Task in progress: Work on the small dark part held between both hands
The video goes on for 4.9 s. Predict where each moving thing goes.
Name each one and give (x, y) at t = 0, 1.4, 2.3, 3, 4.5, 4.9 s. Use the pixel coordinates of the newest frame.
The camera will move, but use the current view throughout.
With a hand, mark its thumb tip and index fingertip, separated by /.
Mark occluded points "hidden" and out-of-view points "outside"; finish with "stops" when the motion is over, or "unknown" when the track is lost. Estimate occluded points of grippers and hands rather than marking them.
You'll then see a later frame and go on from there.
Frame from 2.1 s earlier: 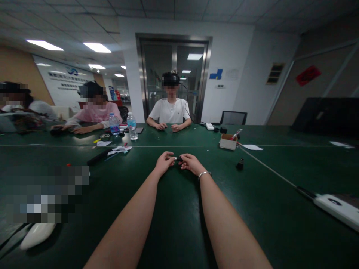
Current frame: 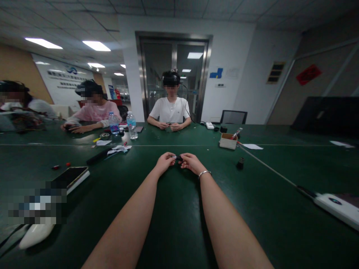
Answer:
black binder clip: (178, 158) (178, 158) (175, 159) (176, 159) (103, 160) (105, 162)
black binder clip: (240, 164) (240, 164) (240, 164) (240, 164) (222, 162) (189, 157)
left hand: (177, 158)/(175, 156) (176, 157)/(178, 154) (176, 156)/(172, 158) (175, 152)/(174, 154) (109, 158)/(106, 159) unknown
right hand: (181, 156)/(180, 156) (175, 165)/(176, 161) (172, 164)/(177, 162) (172, 165)/(177, 162) (218, 159)/(225, 155) (187, 162)/(187, 155)

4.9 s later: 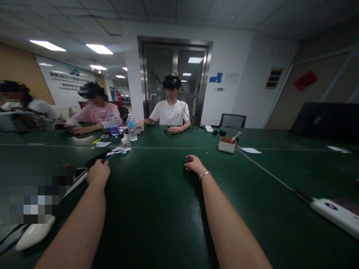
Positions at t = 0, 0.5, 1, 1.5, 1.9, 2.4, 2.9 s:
black binder clip: (188, 160) (182, 160) (179, 164) stops
right hand: (186, 165)/(186, 158) (177, 163)/(178, 161) (179, 165)/(178, 161) (180, 157)/(182, 162) (178, 162)/(179, 162) (179, 160)/(180, 163) (180, 157)/(181, 163)

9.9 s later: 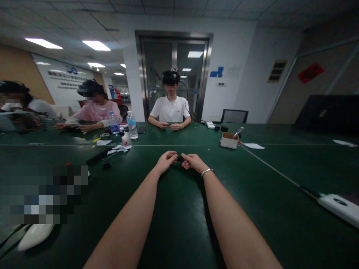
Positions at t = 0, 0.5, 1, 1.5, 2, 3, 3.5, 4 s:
right hand: (181, 154)/(183, 161) (180, 156)/(182, 161) (181, 154)/(182, 160) (181, 157)/(181, 156) (182, 155)/(181, 154) (183, 158)/(182, 151) (182, 155)/(182, 155) (182, 157)/(181, 156)

